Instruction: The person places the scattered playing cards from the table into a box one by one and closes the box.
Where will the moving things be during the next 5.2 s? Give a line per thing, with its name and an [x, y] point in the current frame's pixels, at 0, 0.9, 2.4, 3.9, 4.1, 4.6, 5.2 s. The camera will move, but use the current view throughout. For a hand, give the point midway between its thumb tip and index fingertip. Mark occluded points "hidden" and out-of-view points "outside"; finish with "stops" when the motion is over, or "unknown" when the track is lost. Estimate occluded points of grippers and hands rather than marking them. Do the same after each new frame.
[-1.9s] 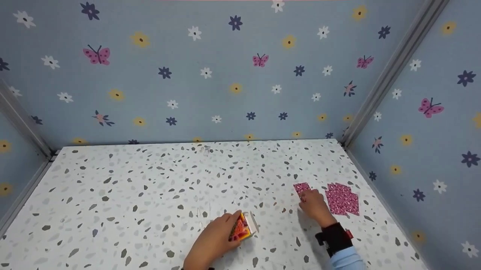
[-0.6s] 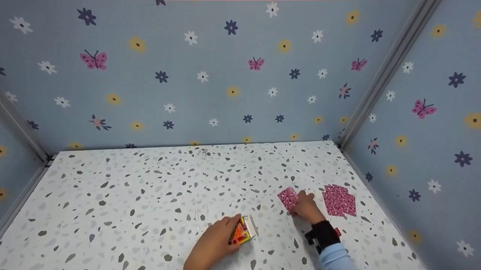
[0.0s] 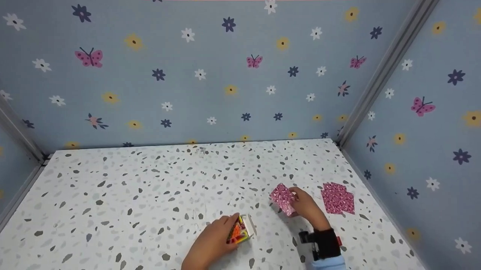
pink patterned playing card: [283, 199] [263, 216] [257, 222] hidden hidden hidden hidden
right hand: [285, 194] [262, 206] [259, 204] [247, 217] [253, 213] [284, 210] [332, 209]

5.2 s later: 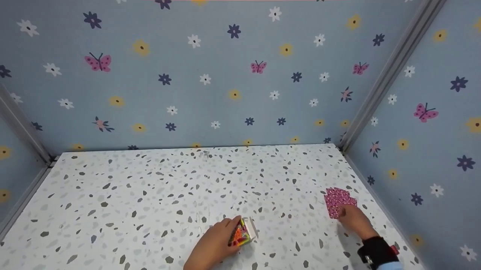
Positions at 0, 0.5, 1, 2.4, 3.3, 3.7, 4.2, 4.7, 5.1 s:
pink patterned playing card: hidden [344, 205] [345, 205] [328, 225] [345, 230] [333, 227] [306, 226] [278, 220] [266, 221]
right hand: [335, 214] [341, 200] [344, 201] [329, 221] [343, 215] [329, 207] [303, 209] [282, 206] [272, 208]

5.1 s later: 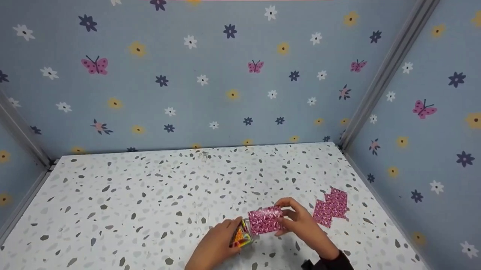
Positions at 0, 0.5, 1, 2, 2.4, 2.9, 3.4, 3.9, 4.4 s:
pink patterned playing card: [265, 221] [260, 225] [257, 225] [253, 230] [253, 231] hidden hidden hidden hidden
right hand: [271, 208] [265, 212] [262, 210] [253, 225] [252, 230] [269, 228] [301, 219] [315, 207] [319, 207]

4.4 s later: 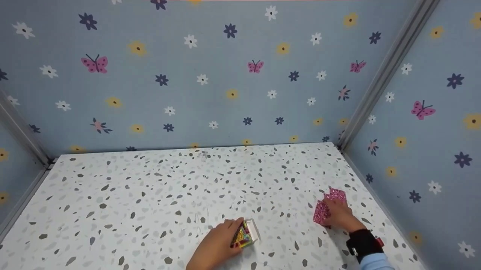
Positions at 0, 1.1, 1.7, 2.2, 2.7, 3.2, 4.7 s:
pink patterned playing card: [321, 214] [317, 222] [309, 223] [296, 213] [271, 209] [261, 216] hidden
right hand: [318, 207] [316, 212] [308, 207] [295, 198] [275, 195] [267, 202] [252, 214]

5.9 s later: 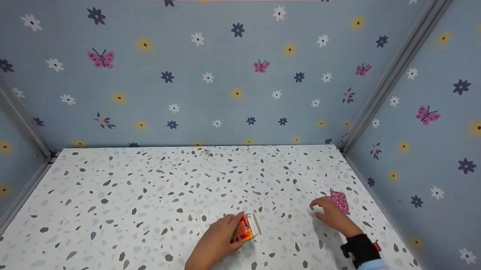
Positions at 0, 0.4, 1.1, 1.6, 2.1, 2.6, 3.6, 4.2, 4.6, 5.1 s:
pink patterned playing card: [340, 201] [333, 204] [334, 205] [335, 205] [335, 206] [335, 207] [334, 202] [327, 201] [301, 202] [281, 204]
right hand: [307, 206] [323, 201] [328, 201] [330, 201] [336, 205] [335, 210] [335, 208] [328, 197] [303, 195] [282, 193]

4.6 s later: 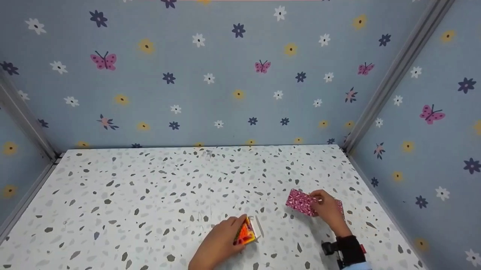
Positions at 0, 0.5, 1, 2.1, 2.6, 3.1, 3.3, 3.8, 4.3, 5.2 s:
pink patterned playing card: [302, 202] [282, 205] [268, 215] [264, 223] [262, 224] [258, 227] [257, 228] [256, 228] hidden hidden
right hand: [305, 195] [283, 194] [272, 205] [266, 208] [265, 210] [259, 215] [256, 218] [255, 221] [260, 216] [305, 215]

